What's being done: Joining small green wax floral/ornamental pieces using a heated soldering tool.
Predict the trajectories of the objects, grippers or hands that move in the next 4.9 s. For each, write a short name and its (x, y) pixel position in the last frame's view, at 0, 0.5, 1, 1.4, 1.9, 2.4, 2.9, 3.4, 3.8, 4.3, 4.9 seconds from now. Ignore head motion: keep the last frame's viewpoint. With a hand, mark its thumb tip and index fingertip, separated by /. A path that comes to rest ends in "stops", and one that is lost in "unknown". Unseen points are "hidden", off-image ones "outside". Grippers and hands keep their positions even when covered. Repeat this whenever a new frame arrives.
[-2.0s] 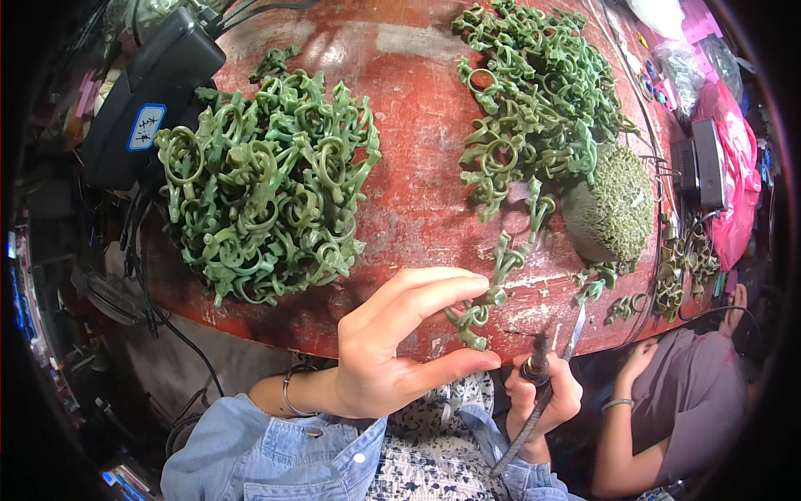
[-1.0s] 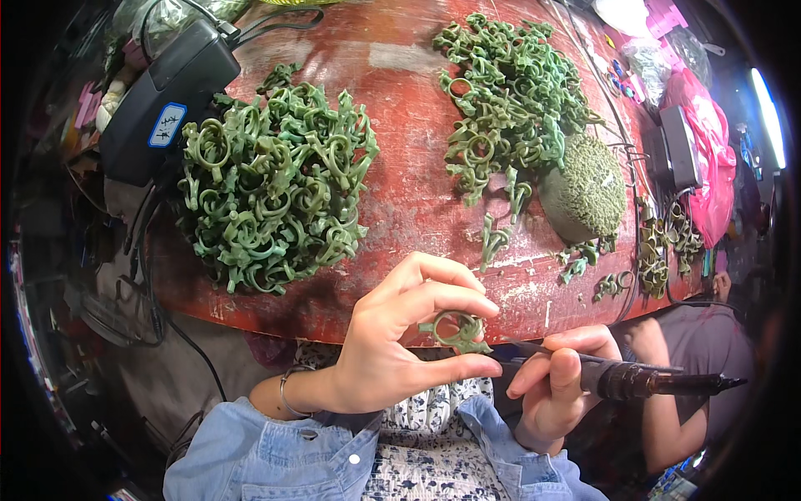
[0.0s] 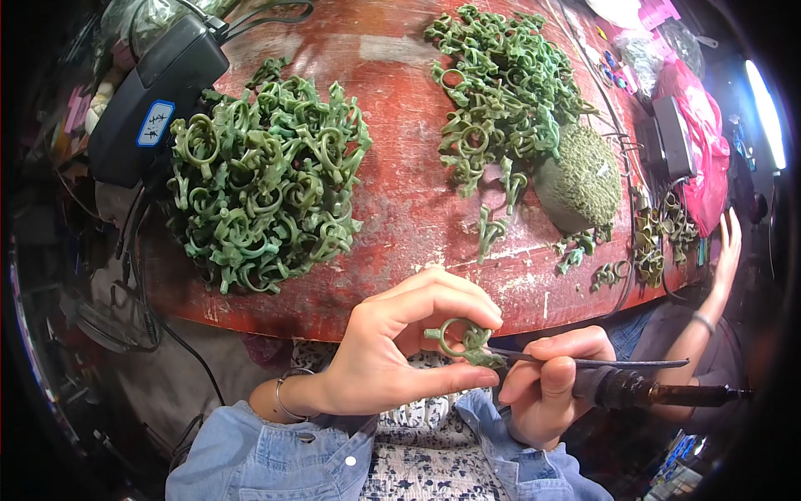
green wax ring ornament: (466, 342) (472, 344) (474, 345) (476, 345) (476, 342) (472, 340) (474, 343) (480, 346) (485, 357) (478, 364) (472, 385)
soldering iron: (628, 390) (625, 400) (624, 385) (624, 388) (630, 386) (621, 379) (620, 362) (617, 355) (618, 364) (617, 362) (628, 395)
thin metal carving blade: (588, 363) (593, 369) (594, 356) (595, 358) (595, 360) (596, 354) (600, 341) (603, 338) (607, 345) (607, 344) (611, 372)
left hand: (484, 379)/(491, 320) (490, 382)/(498, 324) (493, 384)/(502, 328) (494, 386)/(503, 329) (491, 380)/(505, 327) (487, 362)/(500, 319) (490, 360)/(508, 323) (490, 363)/(515, 326) (490, 371)/(520, 336) (485, 377)/(523, 346) (469, 398)/(507, 354)
right hand: (563, 367)/(542, 349) (562, 367)/(546, 345) (576, 356)/(557, 340) (569, 360)/(549, 338) (565, 358)/(548, 339) (560, 346)/(546, 334) (566, 337)/(550, 330) (564, 330)/(550, 331) (561, 339)/(554, 342) (561, 341)/(551, 342) (582, 372)/(556, 361)

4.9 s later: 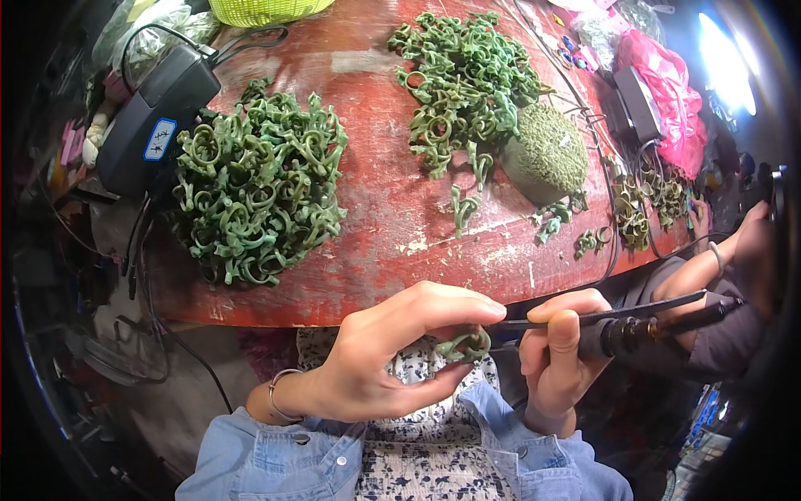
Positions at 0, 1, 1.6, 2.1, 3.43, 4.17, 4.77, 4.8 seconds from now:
green wax ring ornament: (464, 346) (315, 323) (357, 355) (478, 340) (474, 304) (445, 321) (437, 347) (440, 343)
soldering iron: (622, 336) (494, 348) (619, 380) (638, 336) (621, 311) (635, 337) (626, 311) (627, 310)
thin metal carving blade: (598, 316) (447, 311) (542, 343) (594, 321) (586, 290) (596, 314) (592, 296) (594, 295)
left hand: (465, 362)/(490, 308) (325, 358)/(317, 288) (377, 406)/(370, 326) (491, 379)/(497, 314) (490, 336)/(491, 280) (446, 340)/(469, 282) (404, 364)/(467, 265) (407, 359)/(466, 261)
right hand: (567, 318)/(543, 315) (415, 304)/(418, 294) (588, 350)/(537, 317) (593, 348)/(554, 315) (574, 294)/(542, 280) (611, 314)/(561, 299) (606, 290)/(565, 289) (608, 288)/(565, 289)

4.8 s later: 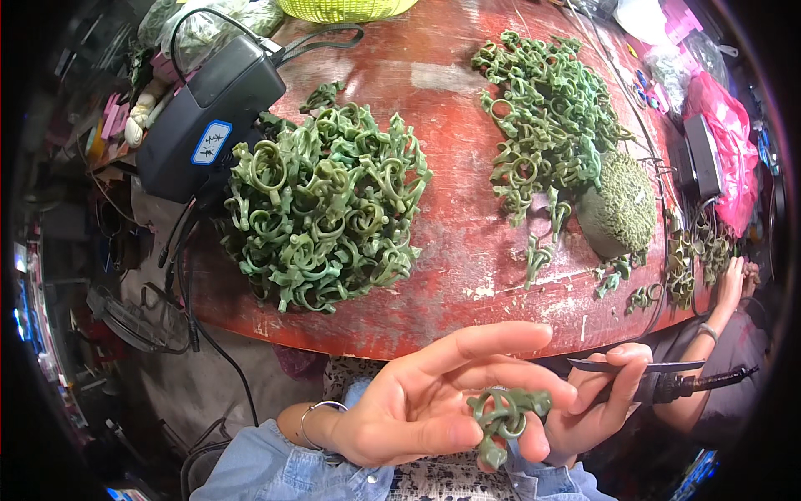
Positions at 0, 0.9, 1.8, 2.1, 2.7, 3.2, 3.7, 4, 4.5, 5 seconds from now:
green wax ring ornament: (503, 418) (504, 359) (515, 373) (513, 375) (527, 380) (529, 373) (535, 369) (532, 372) (534, 363) (530, 362)
soldering iron: (663, 387) (633, 363) (655, 402) (642, 420) (650, 424) (650, 405) (652, 422) (652, 416) (646, 418) (645, 407)
thin metal carving blade: (638, 367) (601, 352) (620, 386) (616, 397) (625, 400) (627, 381) (631, 398) (630, 392) (629, 393) (628, 383)
left hand: (474, 436)/(538, 333) (481, 369)/(512, 306) (503, 391)/(485, 357) (505, 397)/(480, 369) (516, 399)/(494, 363) (523, 391)/(501, 351) (528, 389)/(506, 347) (527, 388)/(505, 339) (524, 384)/(514, 330) (519, 375)/(515, 320)
right hand: (652, 363)/(614, 356) (592, 361)/(553, 357) (620, 399)/(581, 371) (607, 409)/(575, 370) (619, 410)/(585, 377) (624, 391)/(592, 361) (620, 409)/(589, 376) (625, 394)/(590, 375) (615, 395)/(584, 363) (620, 376)/(591, 357)

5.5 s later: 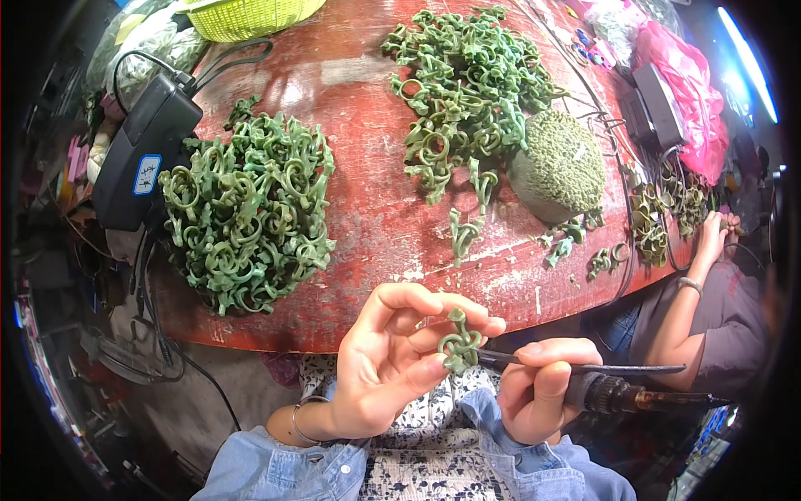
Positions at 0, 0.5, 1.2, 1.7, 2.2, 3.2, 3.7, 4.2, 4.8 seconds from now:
green wax ring ornament: (459, 344) (455, 346) (473, 293) (482, 263) (482, 268) (501, 344) (500, 340) (503, 339) (510, 354)
soldering iron: (611, 393) (608, 389) (554, 384) (576, 288) (609, 312) (584, 351) (589, 348) (596, 347) (598, 353)
thin metal carving blade: (586, 368) (582, 362) (579, 373) (545, 288) (585, 303) (565, 329) (572, 329) (580, 327) (583, 332)
left hand: (450, 365)/(435, 297) (437, 364)/(441, 301) (463, 325)/(465, 285) (451, 291)/(457, 256) (458, 286)/(468, 269) (476, 355)/(472, 339) (504, 382)/(490, 301) (509, 377)/(491, 295) (492, 359)/(500, 328)
right hand: (558, 366)/(529, 340) (567, 364)/(537, 332) (513, 336)/(491, 314) (545, 275)/(514, 280) (572, 301)/(542, 316) (505, 369)/(507, 349) (521, 366)/(513, 353) (526, 366)/(517, 353) (526, 363)/(519, 345)

